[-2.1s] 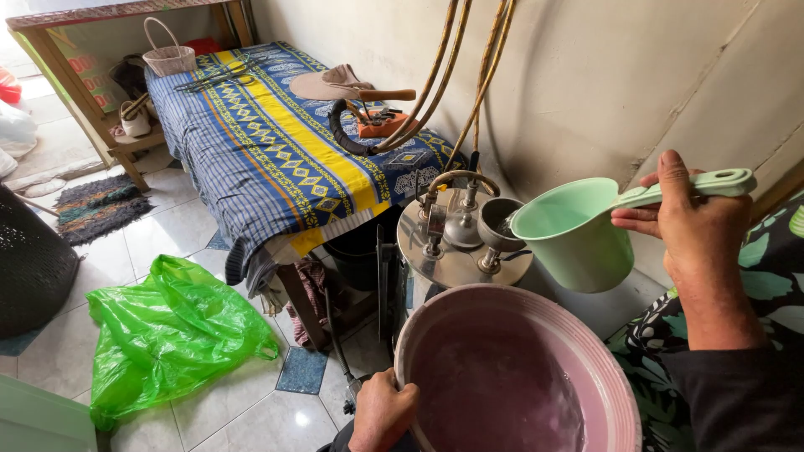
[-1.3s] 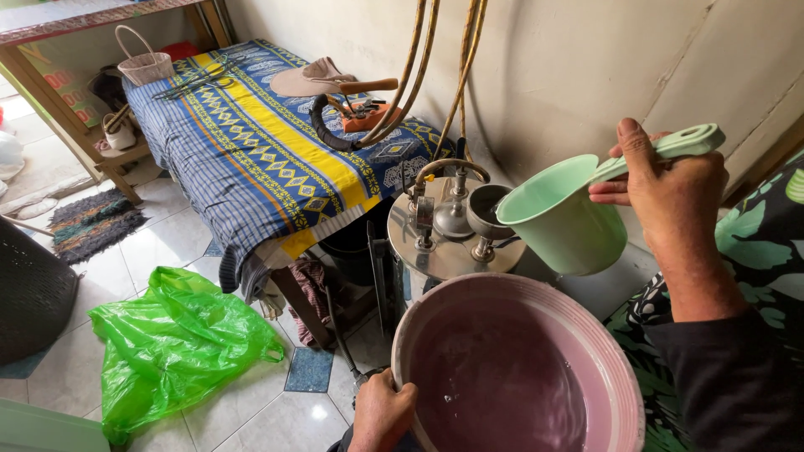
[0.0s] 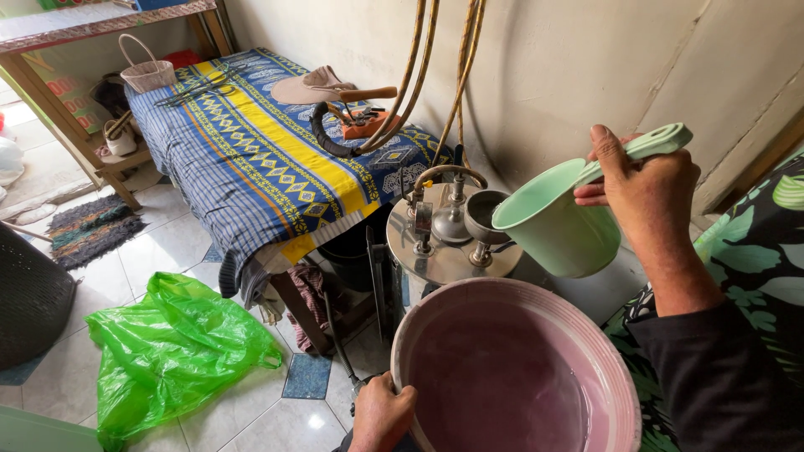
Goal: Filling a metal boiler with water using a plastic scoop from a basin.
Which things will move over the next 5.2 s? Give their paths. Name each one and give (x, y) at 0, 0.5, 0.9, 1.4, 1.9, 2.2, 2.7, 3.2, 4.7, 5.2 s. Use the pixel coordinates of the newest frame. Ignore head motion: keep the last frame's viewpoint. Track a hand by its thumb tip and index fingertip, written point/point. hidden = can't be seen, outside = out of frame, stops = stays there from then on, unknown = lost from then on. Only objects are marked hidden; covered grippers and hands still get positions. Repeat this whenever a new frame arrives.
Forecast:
light green plastic scoop: (565, 216) (563, 215) (562, 214) (559, 213) (551, 214) (550, 216) (572, 260) (534, 360) (587, 305) (590, 250)
pink plastic basin: (514, 375) (515, 376) (515, 374) (515, 373) (516, 372) (516, 371) (516, 378) (511, 396) (518, 385) (518, 383)
left hand: (404, 393)/(396, 404) (406, 394)/(398, 404) (406, 394)/(396, 405) (406, 394)/(397, 403) (408, 393)/(397, 403) (407, 392)/(398, 403) (407, 395)/(401, 407) (409, 394)/(405, 403) (417, 401)/(398, 353) (414, 402)/(395, 352)
right hand: (593, 128)/(588, 165) (578, 127)/(592, 161) (571, 125)/(584, 166) (563, 124)/(571, 165) (550, 126)/(559, 158) (550, 131)/(561, 154) (648, 218)/(650, 235) (540, 318)/(542, 322) (688, 271)/(674, 283) (705, 192)/(690, 211)

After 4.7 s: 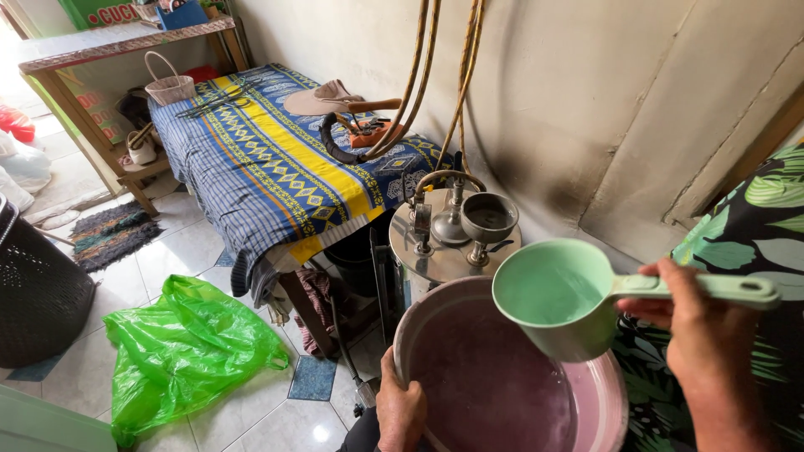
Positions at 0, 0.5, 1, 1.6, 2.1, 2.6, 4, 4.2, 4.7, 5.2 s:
light green plastic scoop: (568, 295) (569, 243) (559, 222) (556, 221) (555, 219) (554, 218) stops
right hand: (660, 261)/(647, 274) (669, 187)/(658, 205) (625, 159)/(615, 182) (601, 150)/(593, 172) (588, 143)/(580, 173) (581, 140)/(574, 175) (568, 139)/(564, 177) (565, 138)/(560, 170) (560, 138)/(557, 170) (556, 140)/(558, 172)

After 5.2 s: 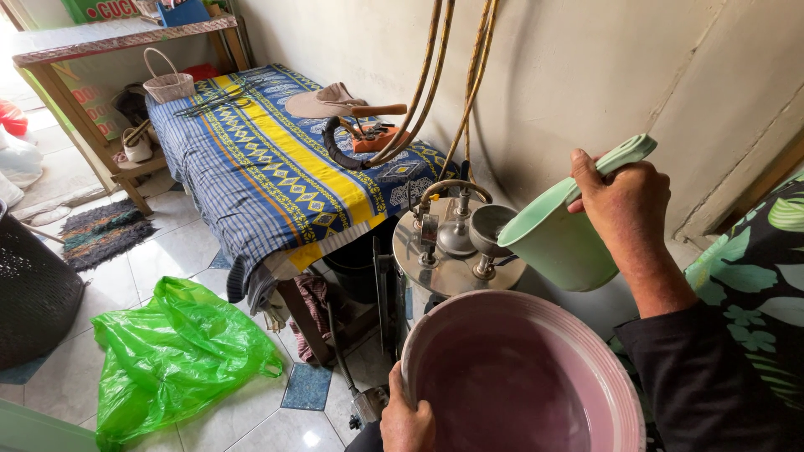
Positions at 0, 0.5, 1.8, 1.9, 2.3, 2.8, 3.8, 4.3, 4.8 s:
light green plastic scoop: (567, 232) (568, 234) (516, 381) (509, 384) (516, 376) (563, 352) (589, 236) (570, 239) (568, 237)
pink plastic basin: (521, 383) (521, 382) (520, 407) (522, 406) (524, 404) (527, 401) (522, 386) stops
right hand: (578, 154)/(578, 187) (584, 155)/(577, 186) (515, 340)/(519, 345) (506, 345)/(508, 353) (547, 338)/(536, 347) (651, 336)/(639, 341) (662, 191)/(646, 192) (625, 178)/(607, 192) (614, 169)/(595, 192)

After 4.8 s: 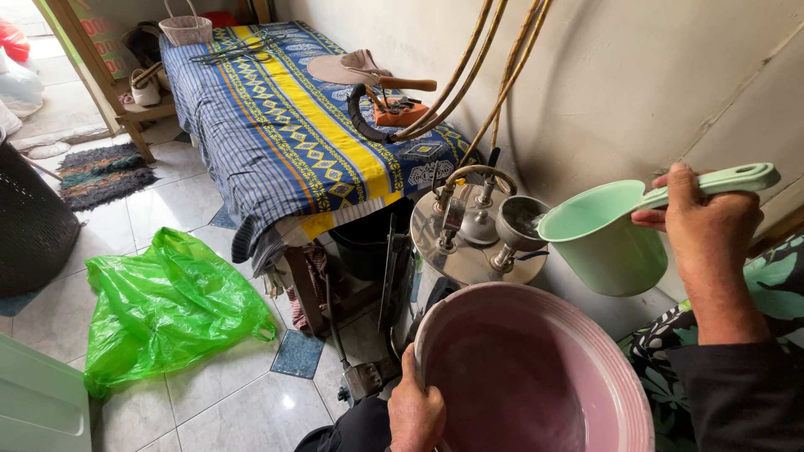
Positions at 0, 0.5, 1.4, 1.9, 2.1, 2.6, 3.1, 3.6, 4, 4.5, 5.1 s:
right hand: (677, 170)/(651, 192) (669, 167)/(640, 193) (669, 170)/(639, 195) (667, 165)/(639, 192) (666, 164)/(638, 193) (665, 163)/(636, 192) (662, 160)/(633, 190) (659, 156)/(632, 186) (658, 154)/(631, 182) (649, 151)/(623, 178) (643, 151)/(621, 178)

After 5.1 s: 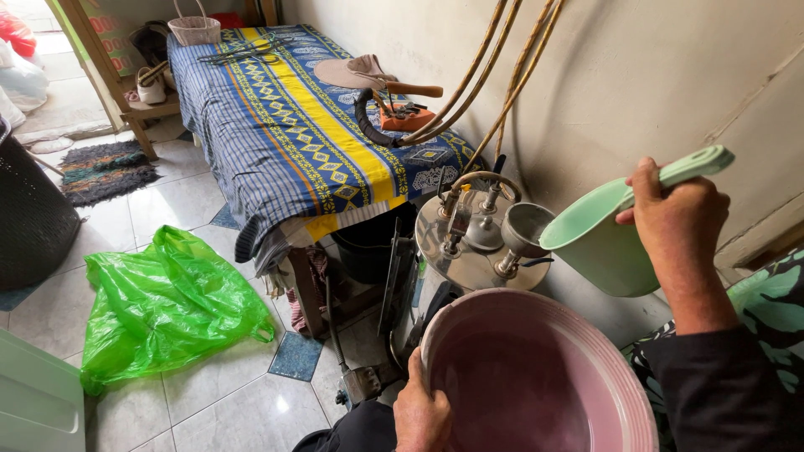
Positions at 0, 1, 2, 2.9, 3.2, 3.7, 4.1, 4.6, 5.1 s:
light green plastic scoop: (607, 236) (538, 392) (515, 383) (640, 253) (625, 246) stops
pink plastic basin: (536, 383) (545, 415) (547, 405) (547, 388) stops
right hand: (652, 161)/(629, 187) (543, 339)/(544, 346) (572, 346)/(555, 351) (746, 223)/(727, 230) (721, 205)/(702, 212) (692, 193)/(671, 206) (687, 189)/(662, 204) (684, 184)/(656, 201) (686, 182)/(659, 200)

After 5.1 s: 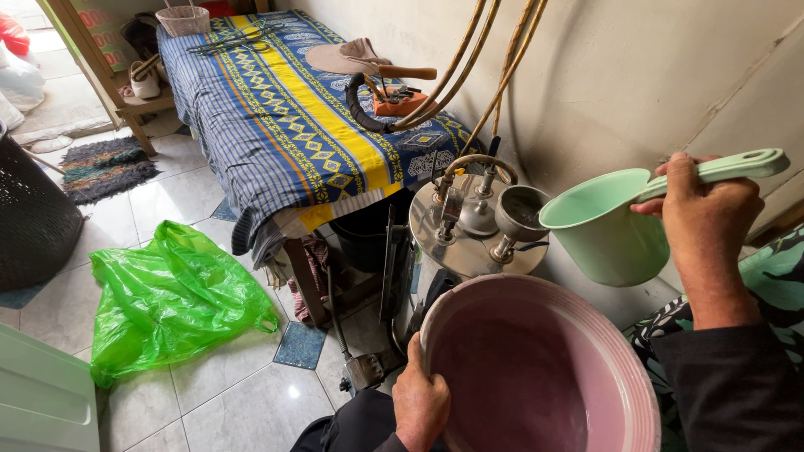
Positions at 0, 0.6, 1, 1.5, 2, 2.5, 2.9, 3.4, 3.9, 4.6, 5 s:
light green plastic scoop: (613, 223) (613, 223) (612, 221) (610, 219) (608, 217) (605, 215) (602, 212) (598, 214) (614, 232) (540, 372) (513, 365)
pink plastic basin: (538, 374) (539, 375) (538, 375) (538, 374) (540, 374) (540, 373) (540, 371) (539, 371) (539, 381) (544, 396) (543, 397)
right hand: (679, 160)/(651, 180) (679, 157)/(650, 181) (674, 156)/(648, 181) (667, 156)/(640, 179) (661, 150)/(638, 174) (647, 145)/(629, 165) (631, 139)/(623, 165) (627, 140)/(619, 159) (706, 190)/(690, 200) (539, 321)/(540, 327) (502, 327)/(506, 336)

